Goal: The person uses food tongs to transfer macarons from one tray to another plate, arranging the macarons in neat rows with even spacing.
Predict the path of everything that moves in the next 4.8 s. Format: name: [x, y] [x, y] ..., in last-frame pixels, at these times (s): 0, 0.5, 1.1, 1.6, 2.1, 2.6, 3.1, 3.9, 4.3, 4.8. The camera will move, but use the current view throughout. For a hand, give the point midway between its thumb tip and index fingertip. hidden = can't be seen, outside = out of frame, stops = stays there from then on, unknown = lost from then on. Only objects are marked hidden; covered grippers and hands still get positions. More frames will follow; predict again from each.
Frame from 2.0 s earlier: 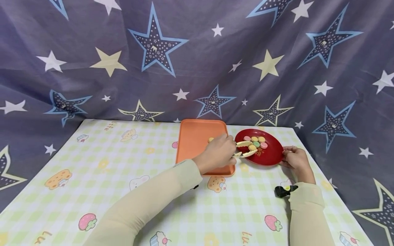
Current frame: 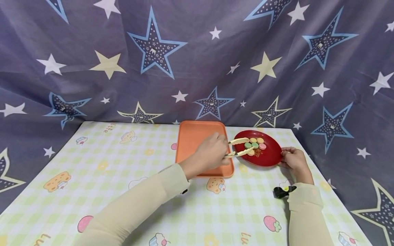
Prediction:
cream food tongs: [235, 148] [222, 150] [204, 151] [199, 152] [201, 151] [202, 151] [209, 149] [229, 149] [238, 150] [247, 153]
yellow macaron: hidden [214, 147] [214, 147] [214, 147] [214, 147] [215, 147] [223, 144] [243, 145] [253, 145] [260, 150]
left hand: [218, 156] [207, 156] [191, 157] [187, 158] [187, 158] [188, 158] [195, 156] [215, 156] [223, 158] [234, 163]

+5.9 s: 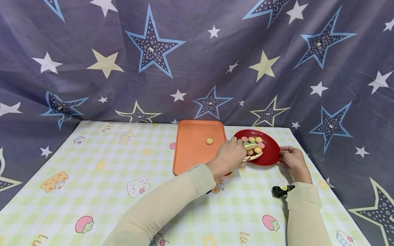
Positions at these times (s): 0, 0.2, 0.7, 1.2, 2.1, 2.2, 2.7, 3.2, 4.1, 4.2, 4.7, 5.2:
cream food tongs: [249, 152] [249, 152] [249, 152] [242, 149] [207, 145] [202, 145] [195, 146] [195, 146] [202, 144] [205, 144] [216, 144] [229, 147]
yellow macaron: [209, 141] [209, 141] [209, 141] [209, 141] [209, 141] [209, 141] [209, 141] [209, 141] [215, 139] [217, 138] [230, 139] [243, 142]
left hand: [235, 158] [235, 159] [235, 159] [226, 157] [195, 154] [191, 152] [184, 151] [183, 150] [188, 153] [191, 152] [203, 153] [216, 156]

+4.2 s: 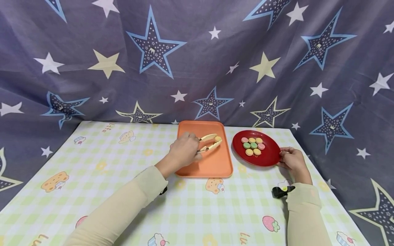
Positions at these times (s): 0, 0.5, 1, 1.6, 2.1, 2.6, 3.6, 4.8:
cream food tongs: [205, 145] [217, 145] [230, 148] [246, 152] [254, 155] [255, 154] [255, 154] [221, 130]
yellow macaron: [218, 139] [230, 140] [243, 142] [260, 146] [267, 149] [266, 150] stops
left hand: [191, 153] [203, 154] [216, 157] [231, 160] [240, 162] [240, 161] [241, 159] [208, 139]

